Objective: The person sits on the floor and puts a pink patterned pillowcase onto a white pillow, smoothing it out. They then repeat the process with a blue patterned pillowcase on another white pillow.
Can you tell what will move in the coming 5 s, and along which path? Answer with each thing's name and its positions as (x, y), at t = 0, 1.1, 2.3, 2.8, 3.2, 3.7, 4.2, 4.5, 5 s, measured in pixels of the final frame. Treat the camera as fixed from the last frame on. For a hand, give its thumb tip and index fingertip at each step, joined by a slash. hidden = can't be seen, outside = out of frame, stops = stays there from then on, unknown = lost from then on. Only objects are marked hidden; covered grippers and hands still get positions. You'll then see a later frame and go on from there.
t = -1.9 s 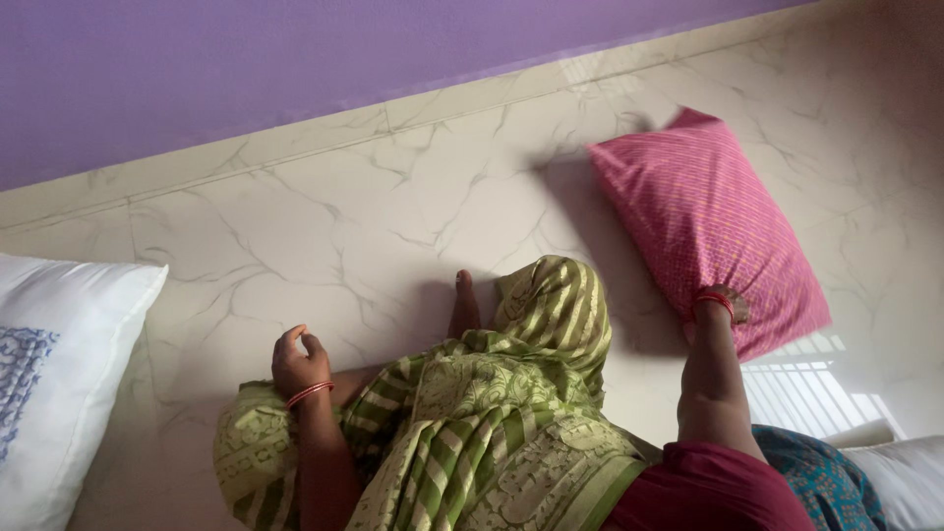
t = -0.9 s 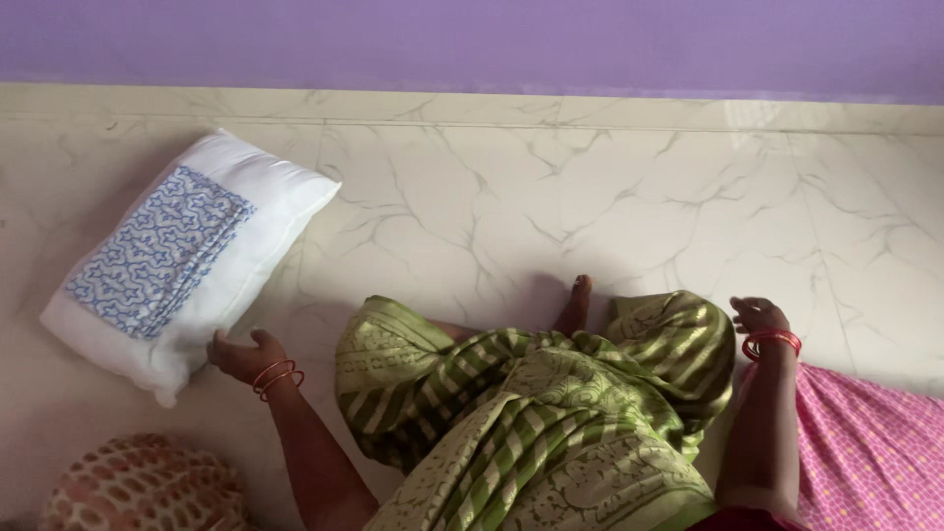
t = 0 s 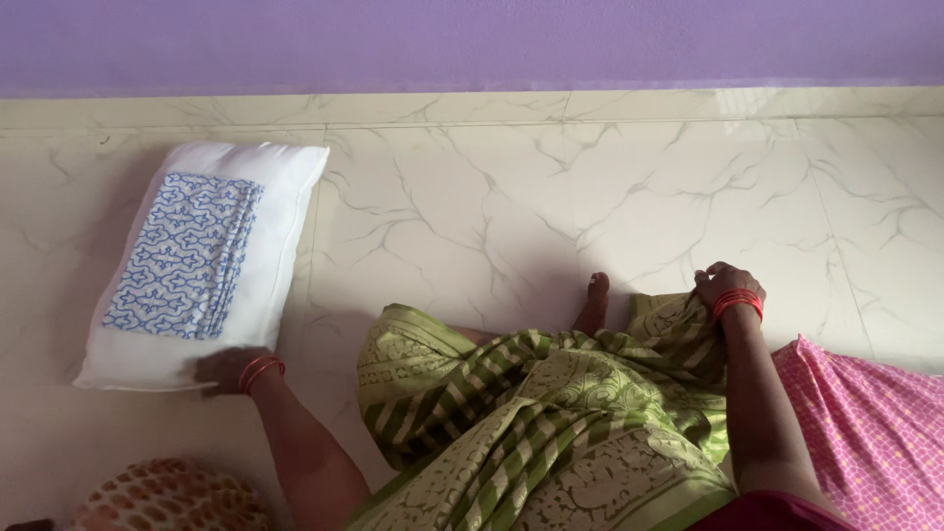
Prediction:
white pillow: (207, 268) (519, 223) (537, 201) stops
blue patterned pillowcase: (184, 255) (519, 217) (544, 183) stops
left hand: (235, 347)/(189, 364) (452, 276)/(445, 274) outside (416, 359)/(405, 328) (411, 313)/(397, 305) (488, 281)/(476, 249) (547, 309)/(526, 295) (551, 309)/(522, 305) (536, 333)/(528, 332)
right hand: (697, 274)/(709, 272) (689, 277)/(700, 273) (664, 270)/(681, 247) (725, 294)/(725, 297) (743, 335)/(786, 332) (788, 355)/(833, 355) (717, 360)/(722, 328) (660, 331)/(663, 313) (683, 243)/(687, 236)

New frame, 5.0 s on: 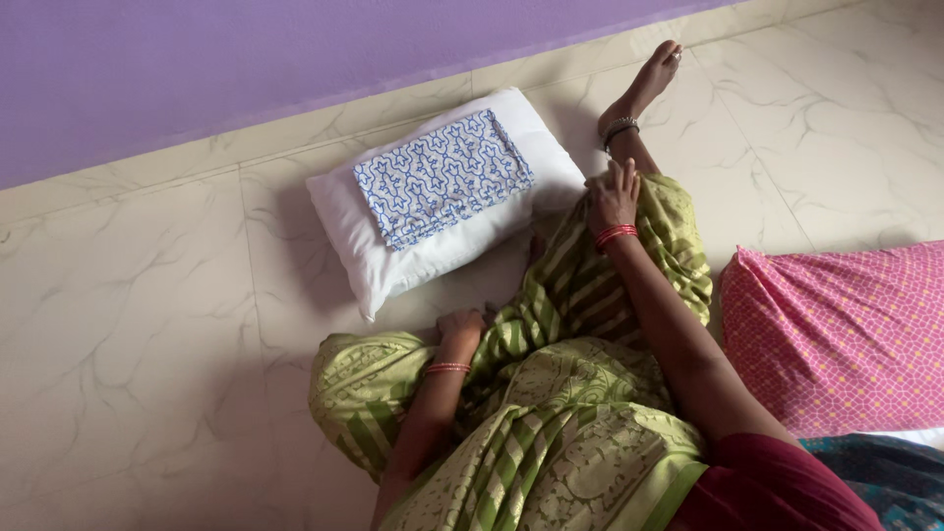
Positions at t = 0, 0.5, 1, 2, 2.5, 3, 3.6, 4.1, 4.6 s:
white pillow: (445, 198) (442, 198) (427, 197) (427, 222) (428, 224) (417, 234) (369, 238) stops
blue patterned pillowcase: (443, 177) (443, 177) (429, 186) (434, 212) (433, 219) (433, 222) (401, 215) (442, 214) (453, 225)
left hand: (484, 321)/(478, 322) (479, 334)/(478, 333) (375, 276)/(349, 262) (358, 293)/(339, 283) (374, 292)/(354, 277) (381, 292)/(356, 278) (374, 274)/(360, 276) (414, 275)/(368, 254) (466, 265)/(435, 256)
right hand: (591, 193)/(593, 186) (563, 206)/(565, 172) (555, 214)/(556, 175) (575, 214)/(573, 195) (514, 206)/(530, 195) (549, 209)/(551, 205) (464, 231)/(460, 221) (539, 116)/(521, 119) (562, 188)/(562, 150)

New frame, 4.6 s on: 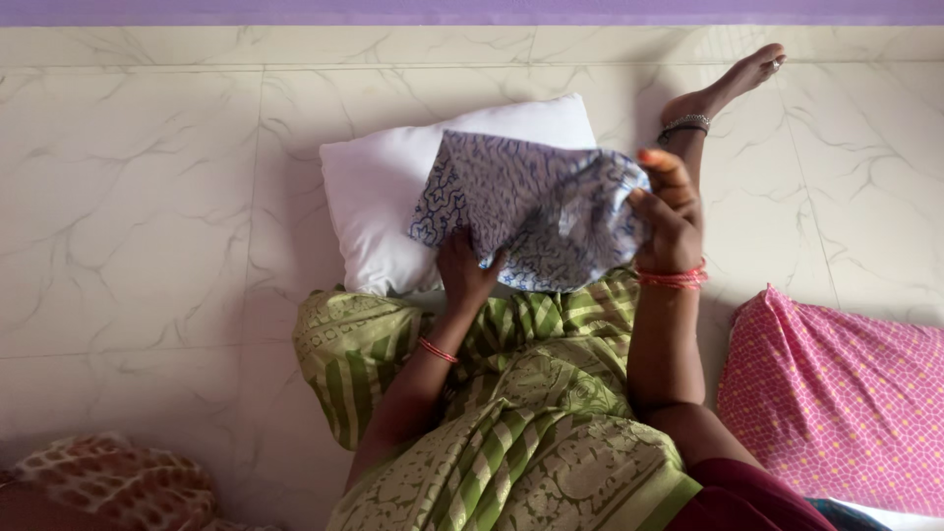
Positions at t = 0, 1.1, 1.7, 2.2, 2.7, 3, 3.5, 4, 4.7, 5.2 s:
white pillow: (443, 192) (443, 192) (474, 179) (609, 162) (599, 187) (594, 187) (575, 224) (609, 219) (603, 220) (589, 216)
blue patterned pillowcase: (531, 207) (295, 218) (341, 221) (335, 240) stops
left hand: (499, 251)/(471, 235) (191, 209)/(37, 205) (388, 224)/(352, 202) (417, 238)/(384, 219) (409, 243)/(395, 231) (411, 233)/(404, 223) (423, 225)/(433, 210) (496, 292)/(501, 268) (390, 212)/(391, 214) (406, 253)/(399, 252)
right hand: (633, 197)/(645, 160) (518, 148)/(520, 121) (496, 243)/(468, 204) (638, 164)/(637, 144) (508, 299)/(475, 252) (519, 251)/(504, 214) (532, 291)/(517, 271) (543, 289)/(500, 215) (512, 302)/(496, 275) (513, 305)/(484, 282)

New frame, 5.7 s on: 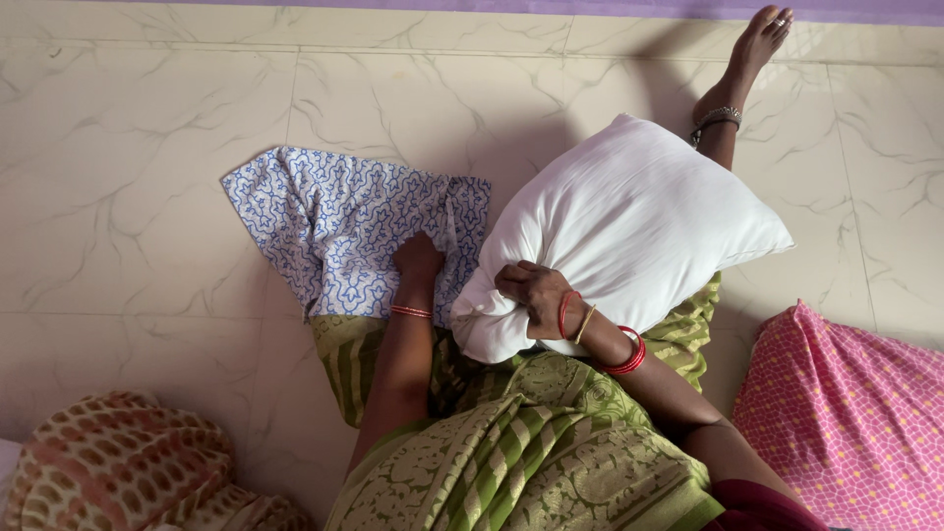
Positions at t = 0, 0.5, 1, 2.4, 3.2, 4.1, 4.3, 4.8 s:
white pillow: (619, 232) (629, 232) (552, 228) (541, 223) (560, 240) (567, 242) (552, 240) (552, 232)
blue patterned pillowcase: (360, 232) (361, 227) (334, 229) (372, 216) (379, 205) (429, 214) (431, 198) (470, 139)
left hand: (441, 254)/(424, 245) (424, 225)/(421, 226) (395, 221)/(401, 216) (458, 236)/(459, 215) (453, 238)/(434, 222) (527, 274)/(526, 250) (471, 264)/(473, 238) (414, 236)/(402, 221)
right hand: (528, 318)/(499, 288) (535, 308)/(507, 283) (483, 239)/(469, 219) (495, 196)/(508, 157) (519, 280)/(542, 195) (545, 262)/(542, 232) (555, 234)/(550, 199) (587, 205)/(586, 183)

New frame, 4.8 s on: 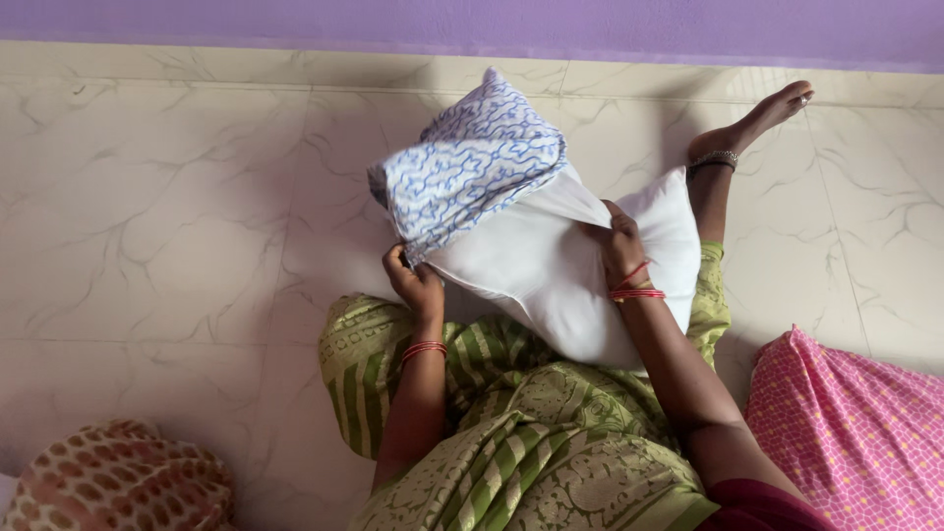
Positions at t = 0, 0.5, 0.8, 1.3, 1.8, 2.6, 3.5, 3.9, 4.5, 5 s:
white pillow: (553, 254) (578, 254) (586, 265) (552, 264) (523, 274) (500, 277) (538, 294) (580, 296) (536, 270) (589, 264)
blue patterned pillowcase: (472, 165) (514, 173) (492, 210) (443, 231) (419, 226) (403, 187) (428, 204) (459, 188) (459, 178) (460, 206)
left hand: (418, 258)/(407, 244) (528, 304)/(522, 303) (551, 342)/(535, 350) (527, 337)/(511, 342) (528, 346)/(527, 341) (402, 248)/(394, 223) (513, 254)/(518, 223) (528, 255)/(537, 232) (470, 247)/(461, 223) (549, 280)/(551, 261)
right hand: (587, 227)/(585, 206) (619, 214)/(621, 207) (598, 208)/(605, 195) (592, 227)/(613, 224) (568, 270)/(580, 255) (543, 358)/(527, 312) (519, 356)/(524, 329) (525, 298)/(529, 289) (522, 310)/(560, 252) (520, 281)/(530, 248)

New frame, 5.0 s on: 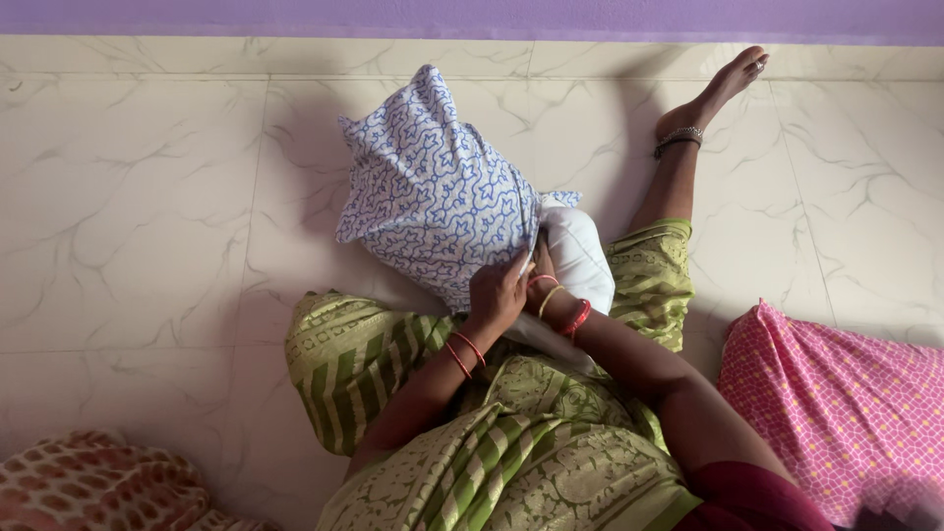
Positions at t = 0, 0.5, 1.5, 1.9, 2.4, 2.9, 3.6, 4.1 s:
white pillow: (568, 251) (537, 250) (478, 225) (453, 221) (461, 251) (472, 249) (423, 236) (400, 264)
blue patterned pillowcase: (435, 195) (483, 154) (446, 141) (430, 145) (393, 165) (408, 171) (379, 159) (427, 166)
left hand: (528, 268)/(529, 248) (451, 256)/(436, 237) (453, 261)/(450, 266) (403, 269)/(406, 277) (354, 284)/(351, 290) (482, 295)/(493, 246) (406, 258)/(390, 235) (460, 247)/(455, 216)
right hand: (499, 269)/(508, 236) (550, 208)/(577, 191) (495, 304)/(446, 251) (425, 255)/(424, 226) (401, 283)/(396, 261) (524, 236)/(523, 224) (466, 230)/(479, 211) (474, 280)/(489, 287)

